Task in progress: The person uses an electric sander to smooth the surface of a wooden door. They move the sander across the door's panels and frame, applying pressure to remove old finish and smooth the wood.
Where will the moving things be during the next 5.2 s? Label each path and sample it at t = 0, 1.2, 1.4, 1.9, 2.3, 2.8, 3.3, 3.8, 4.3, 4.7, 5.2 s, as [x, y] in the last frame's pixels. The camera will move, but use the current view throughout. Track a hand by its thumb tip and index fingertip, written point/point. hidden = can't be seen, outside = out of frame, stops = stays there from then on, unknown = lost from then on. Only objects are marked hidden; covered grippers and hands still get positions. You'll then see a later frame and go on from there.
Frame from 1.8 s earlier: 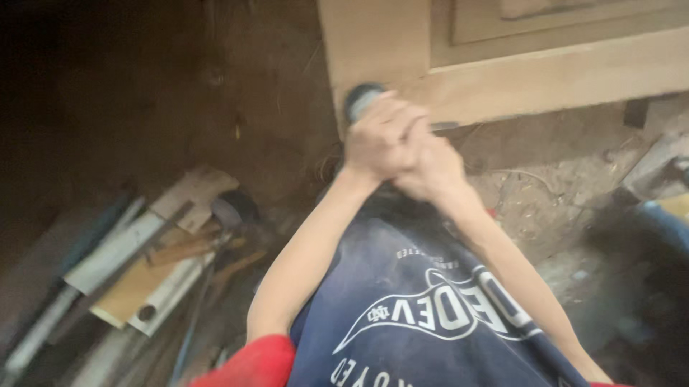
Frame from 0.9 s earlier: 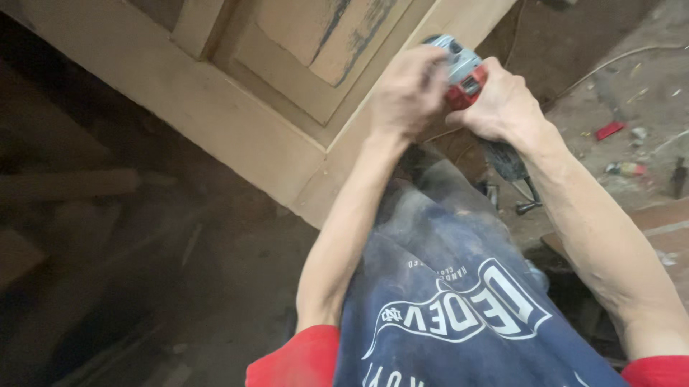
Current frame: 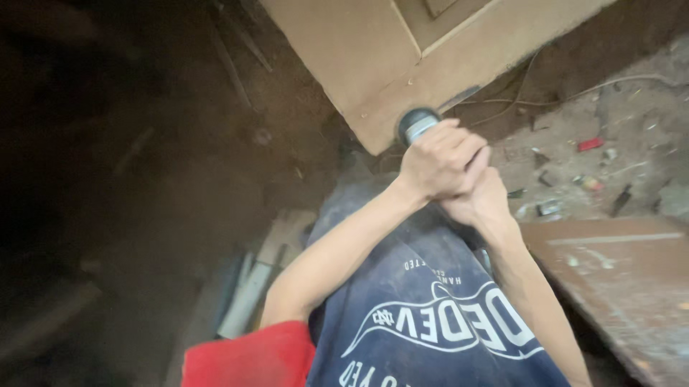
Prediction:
red and grey corded electric sander: [444, 167] [410, 174] [437, 167] [592, 89] outside [462, 129] [455, 120] [488, 102] [486, 100] [397, 150] [601, 32]
left hand: [488, 149]/[481, 148] [434, 153]/[430, 153] [464, 145]/[459, 146] [679, 43]/[658, 46] outside [510, 91]/[508, 92] [365, 54]/[349, 26] [355, 41]/outside [356, 40]/outside [344, 27]/outside [407, 42]/outside
right hand: [437, 191]/[454, 174] [415, 193]/[425, 166] [439, 187]/[446, 159] [587, 117]/[594, 80] [676, 63]/outside [460, 163]/[474, 137] [434, 149]/[470, 113] [450, 126]/[491, 89] [449, 127]/[485, 87] [389, 175]/[417, 133] [564, 57]/[598, 25]

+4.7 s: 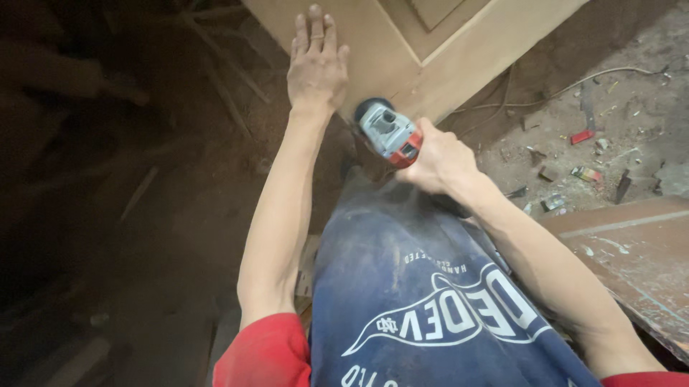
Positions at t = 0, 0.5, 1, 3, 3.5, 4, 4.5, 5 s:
red and grey corded electric sander: [407, 153] [577, 23] outside [441, 166] [416, 168] [495, 135] [461, 148] outside
left hand: [344, 48]/[325, 16] [403, 55]/[352, 5] [394, 45]/[355, 0] unknown
right hand: [403, 176]/[424, 135] [548, 49]/[573, 19] outside [433, 187]/[449, 147] [411, 190]/[427, 150] [474, 160]/[495, 124] [455, 168]/[481, 130] [677, 3]/outside

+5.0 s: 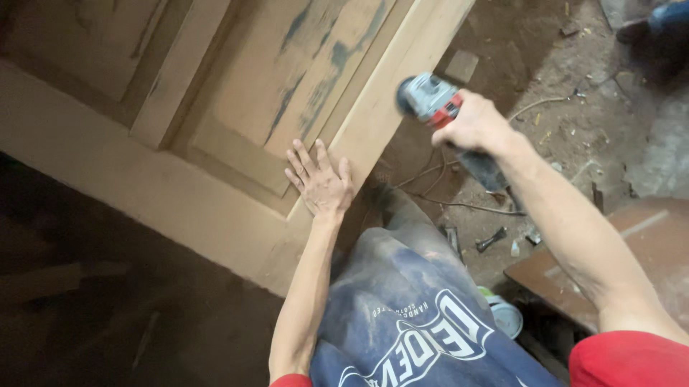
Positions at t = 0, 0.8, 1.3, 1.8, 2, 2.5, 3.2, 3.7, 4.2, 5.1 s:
red and grey corded electric sander: [448, 116] [427, 110] [406, 159] [395, 145] [344, 206] [443, 61] outside [384, 84] [194, 86] [192, 41]
left hand: [345, 162]/[316, 142] [358, 142]/[338, 127] [424, 146]/[423, 128] [406, 128]/[406, 115] [347, 184]/[347, 172] [455, 27]/[455, 17] outside [368, 74]/[354, 66] [233, 141]/[194, 146] [229, 138]/[187, 144]
right hand: [437, 141]/[452, 109] [430, 139]/[435, 98] [413, 174]/[419, 166] [403, 155]/[404, 144] [356, 211]/[363, 193] [443, 72]/[447, 58] outside [393, 101]/[378, 81] [192, 111]/[185, 68] [194, 66]/[186, 40]

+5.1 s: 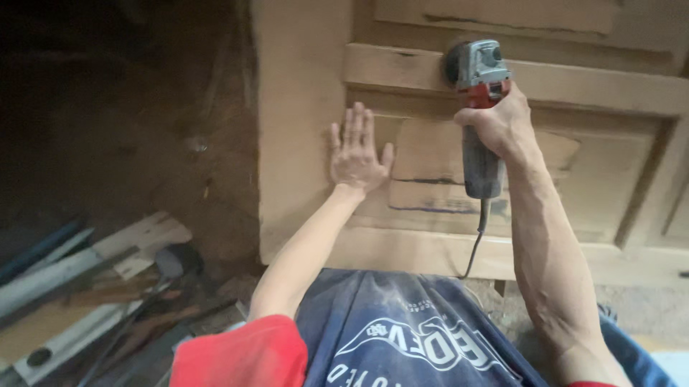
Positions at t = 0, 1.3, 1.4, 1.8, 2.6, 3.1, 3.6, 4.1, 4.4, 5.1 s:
red and grey corded electric sander: [482, 105] [376, 79] [379, 82] [423, 94] [466, 111] [396, 114] [526, 133] [615, 154] [552, 141] [388, 99]
left hand: [387, 146]/[365, 110] [381, 145]/[369, 119] [381, 144]/[369, 119] [381, 142]/[368, 116] [380, 138]/[370, 116] [422, 65]/[423, 60] [556, 90]/[549, 94] [675, 122]/[657, 121] [593, 108]/[589, 107] [394, 47]/[399, 54]
right hand: [460, 116]/[477, 92] [359, 102]/[371, 69] [359, 105]/[372, 72] [399, 108]/[419, 79] [439, 120]/[460, 95] [376, 104]/[402, 83] [509, 118]/[533, 97] [603, 146]/[609, 138] [537, 135]/[549, 118] [368, 99]/[394, 83]

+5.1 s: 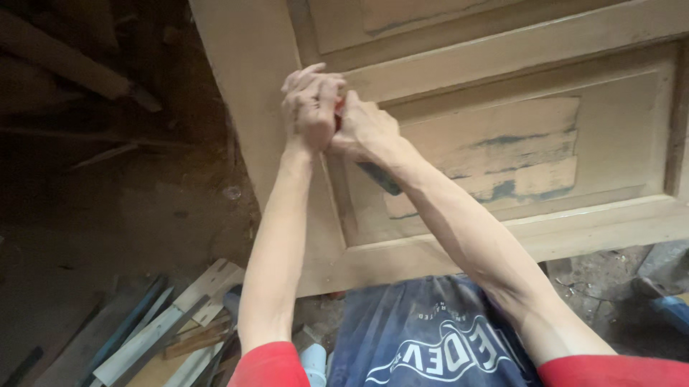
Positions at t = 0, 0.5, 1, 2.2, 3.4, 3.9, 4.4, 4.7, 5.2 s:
red and grey corded electric sander: [347, 127] [574, 93] outside [523, 112] [352, 133] [533, 96] [673, 60] outside outside
left hand: [333, 82]/[343, 83] [611, 34]/[604, 33] outside [540, 58]/[547, 50] [338, 87]/[337, 73] [406, 154]/[387, 128] [533, 119]/[524, 72] [539, 114]/[534, 66] [539, 114]/[531, 66]
right hand: [327, 135]/[351, 109] [552, 86]/[568, 58] outside [516, 107]/[518, 95] [330, 140]/[345, 117] [505, 108]/[514, 88] [645, 71]/[650, 52] outside [670, 71]/[679, 49]

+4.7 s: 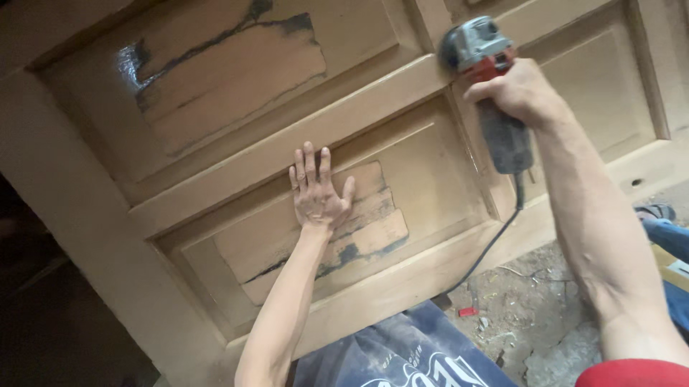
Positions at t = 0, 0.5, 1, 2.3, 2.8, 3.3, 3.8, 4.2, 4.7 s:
red and grey corded electric sander: [491, 84] [432, 116] [485, 104] [383, 143] [340, 169] [396, 158] [565, 63] [570, 57] [482, 91]
left hand: [351, 182]/[323, 147] [351, 181]/[319, 148] [349, 179]/[315, 148] [334, 175]/[295, 156] [308, 187]/[282, 176] [469, 289]/[453, 267] [620, 309]/[587, 288] [644, 292]/[608, 272] [543, 147]/[532, 133]
right hand: [471, 97]/[480, 84] [417, 136]/[429, 110] [464, 119]/[477, 102] [371, 161]/[378, 136] [326, 189]/[337, 165] [383, 176]/[385, 158] [540, 72]/[545, 62] [548, 75]/[555, 62] [478, 111]/[480, 65]

